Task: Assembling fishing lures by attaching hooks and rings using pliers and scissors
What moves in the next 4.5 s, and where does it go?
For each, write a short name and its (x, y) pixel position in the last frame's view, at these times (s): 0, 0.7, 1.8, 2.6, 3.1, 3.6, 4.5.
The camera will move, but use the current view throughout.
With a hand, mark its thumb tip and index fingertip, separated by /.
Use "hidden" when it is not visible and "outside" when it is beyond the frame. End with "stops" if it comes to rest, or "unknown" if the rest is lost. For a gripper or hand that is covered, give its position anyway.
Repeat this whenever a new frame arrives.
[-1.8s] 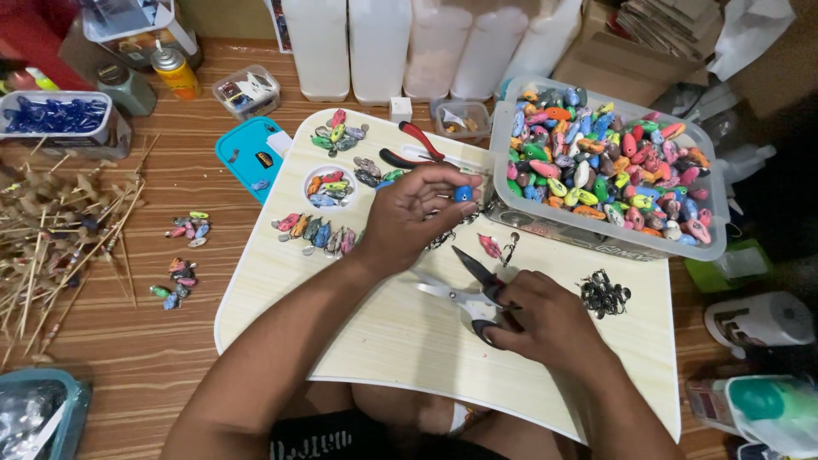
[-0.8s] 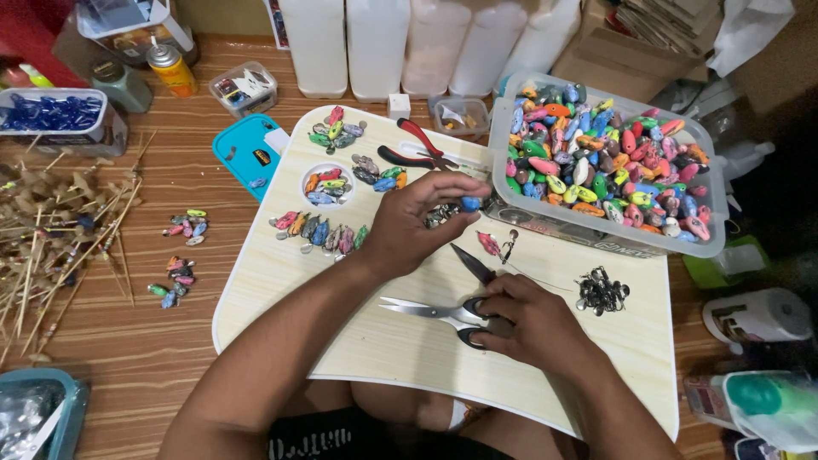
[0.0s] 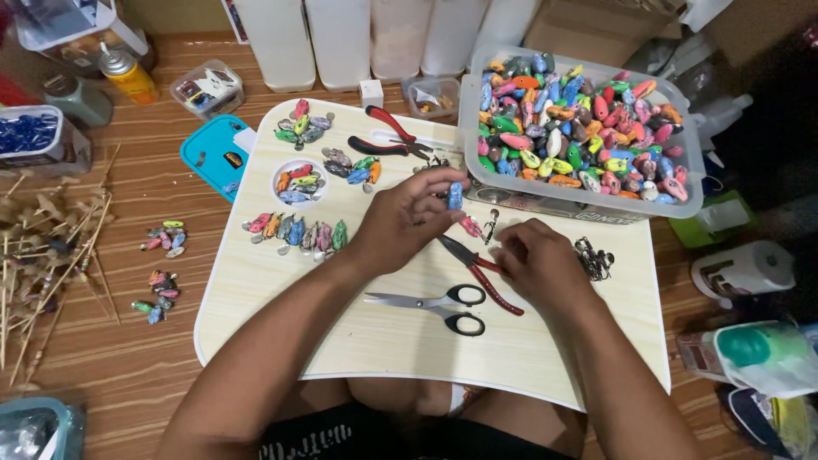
blue lure body: (455, 195) (457, 196) (456, 203) (461, 212) (468, 222) (471, 225) (470, 233)
metal double hook with ring: (491, 225) (510, 239) hidden hidden hidden hidden hidden
left hand: (458, 214)/(464, 175) (452, 220)/(464, 169) (438, 196)/(459, 174) (439, 203)/(463, 185) (449, 216)/(471, 200) (450, 218)/(471, 205) (450, 227)/(469, 217)
right hand: (498, 259)/(500, 246) (537, 240)/(527, 228) (500, 240)/(494, 219) (478, 246)/(484, 233) (482, 246)/(489, 234) (487, 247)/(489, 238) (486, 253)/(487, 248)

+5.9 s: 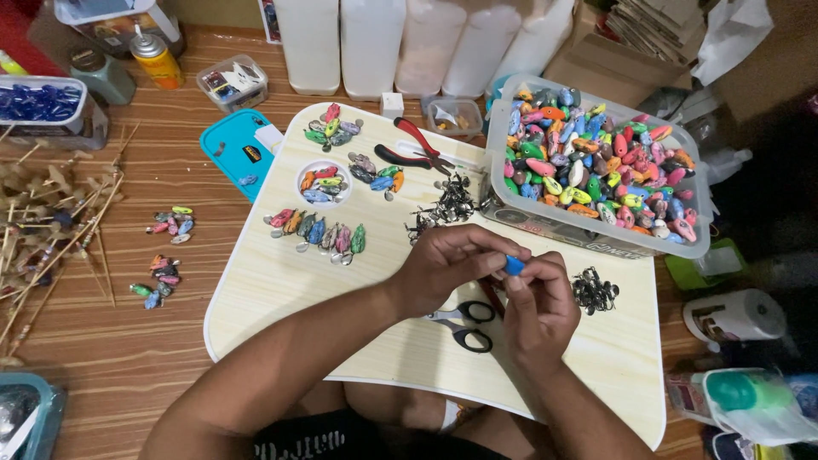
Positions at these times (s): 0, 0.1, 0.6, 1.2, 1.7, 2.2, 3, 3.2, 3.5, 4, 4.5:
blue lure body: (513, 264) (514, 267) (507, 265) (491, 236) (490, 238) (486, 239) (491, 235) (495, 249) (495, 256) (487, 254) (482, 257)
left hand: (497, 262)/(514, 253) (499, 266)/(514, 256) (497, 261)/(510, 254) (483, 227)/(494, 215) (504, 254)/(489, 225) (502, 253)/(480, 224) (501, 248)/(484, 228) (505, 252)/(502, 238) (505, 259)/(505, 252) (493, 250)/(494, 247) (489, 261)/(494, 250)
right hand: (514, 275)/(518, 278) (512, 274)/(513, 275) (502, 273)/(503, 279) (493, 270)/(494, 261) (476, 271)/(486, 264) (477, 270)/(486, 263) (493, 258)/(491, 255) (519, 259)/(517, 245) (512, 263)/(525, 245) (568, 241)/(576, 231) (507, 260)/(504, 254)

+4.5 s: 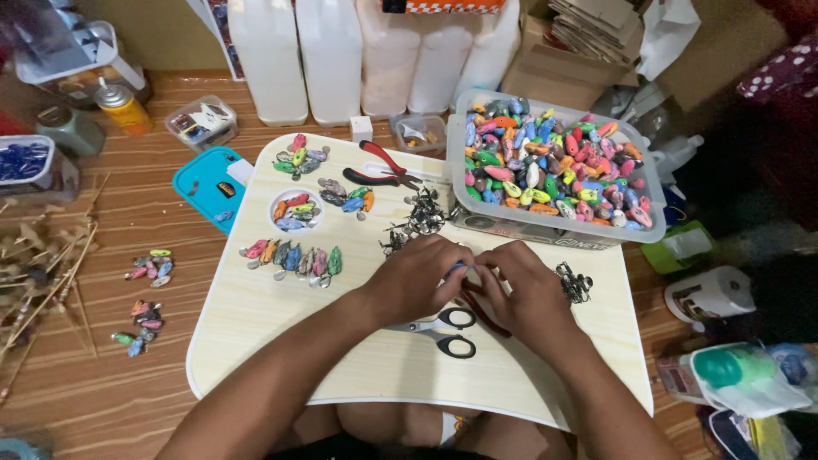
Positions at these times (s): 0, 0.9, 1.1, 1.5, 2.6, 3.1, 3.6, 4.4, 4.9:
blue lure body: (456, 267) (455, 274) (453, 277) (456, 282) (459, 279) (491, 248) (495, 252) (496, 253) (491, 259)
metal double hook with ring: hidden (434, 268) (433, 271) (433, 275) (440, 282) (469, 251) (475, 254) (474, 254) hidden
left hand: (462, 271)/(467, 260) (468, 287)/(468, 277) (465, 291)/(464, 282) (465, 295)/(467, 284) (474, 285)/(474, 276) (471, 267)/(472, 234) (465, 257)/(474, 249) (465, 253)/(470, 229) (469, 261)/(474, 255)
right hand: (481, 268)/(477, 263) (500, 284)/(490, 289) (503, 287)/(492, 293) (505, 290)/(494, 295) (502, 287)/(487, 268) (502, 258)/(499, 242) (501, 263)/(498, 244) (501, 260)/(500, 244) (497, 267)/(495, 252)

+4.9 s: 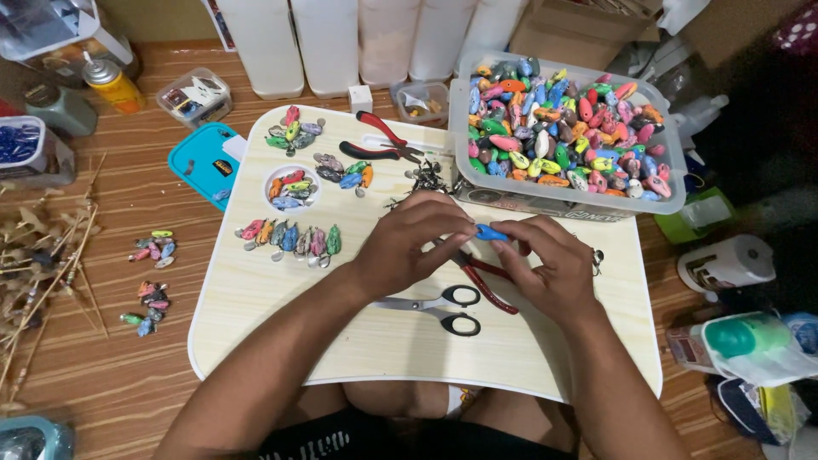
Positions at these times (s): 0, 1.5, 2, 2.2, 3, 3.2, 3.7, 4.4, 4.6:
blue lure body: (489, 233) (485, 240) (489, 236) (488, 238) (489, 239) (493, 238) (488, 237) (479, 258) (473, 263)
left hand: (467, 235)/(471, 229) (458, 229)/(468, 239) (465, 234)/(470, 231) (459, 231)/(467, 239) (465, 238)/(473, 231) (466, 237)/(473, 234) (462, 241)/(471, 235) (475, 253)/(485, 242) (475, 254)/(480, 248)
right hand: (497, 240)/(494, 225) (498, 242)/(490, 235) (494, 245)/(492, 229) (495, 246)/(492, 231) (508, 246)/(507, 228) (523, 241)/(519, 232) (515, 239)/(515, 234) (495, 247)/(492, 242) (492, 254)/(489, 249)

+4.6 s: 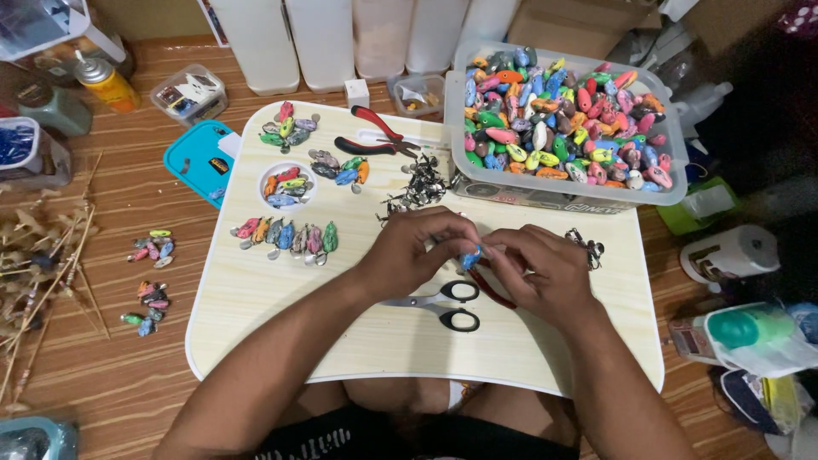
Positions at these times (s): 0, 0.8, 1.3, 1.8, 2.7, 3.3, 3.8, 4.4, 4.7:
blue lure body: (470, 258) (482, 244) (470, 253) (467, 252) (471, 234) (466, 228) (469, 235) (476, 242) (480, 241)
left hand: (472, 249)/(477, 243) (481, 250)/(480, 238) (479, 239)/(479, 234) (475, 235)/(478, 235) (477, 246)/(454, 216) (470, 226)/(452, 207) (473, 240)/(480, 221) (467, 236)/(469, 236) (474, 252)/(485, 231)
right hand: (490, 249)/(486, 244) (495, 239)/(494, 232) (501, 236)/(497, 231) (497, 231)/(493, 226) (506, 223)/(496, 214) (507, 260)/(506, 253) (484, 248)/(479, 243) (489, 255)/(489, 236) (501, 251)/(502, 232)

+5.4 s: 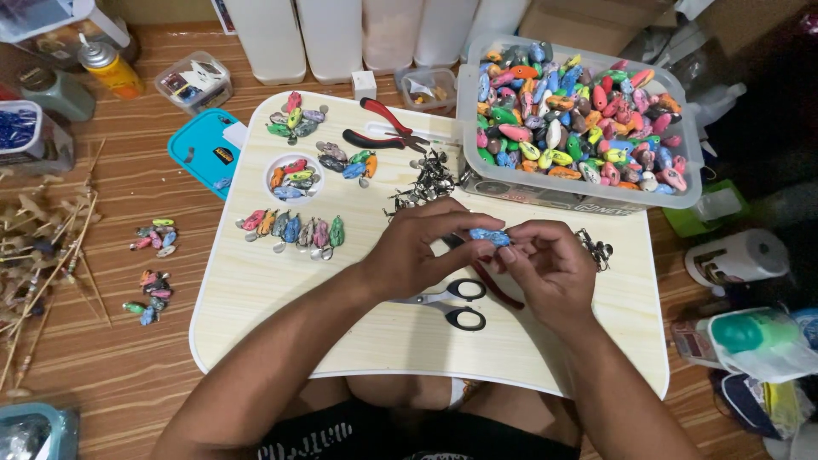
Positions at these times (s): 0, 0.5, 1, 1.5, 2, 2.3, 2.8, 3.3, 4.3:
blue lure body: (489, 236) (500, 231) (516, 231) (494, 235) (490, 234) (485, 232) (458, 211) (460, 213) (479, 238)
red-handled long-nose pliers: (479, 267) (479, 267) (479, 267) (479, 267) (479, 267) (479, 267) (464, 258) (545, 222) (512, 258)
left hand: (484, 252)/(495, 226) (483, 245)/(483, 175) (471, 226)/(471, 171) (475, 238)/(489, 211) (471, 234)/(484, 215) (472, 230)/(485, 209) (467, 233)/(469, 186) (467, 241)/(475, 207) (475, 269)/(486, 241)
right hand: (506, 252)/(514, 231) (512, 253)/(527, 237) (519, 255)/(543, 242) (499, 261)/(522, 246) (492, 256)/(510, 241) (490, 253)/(505, 236) (499, 299)/(499, 258) (533, 250)/(523, 247) (522, 263)/(513, 266)

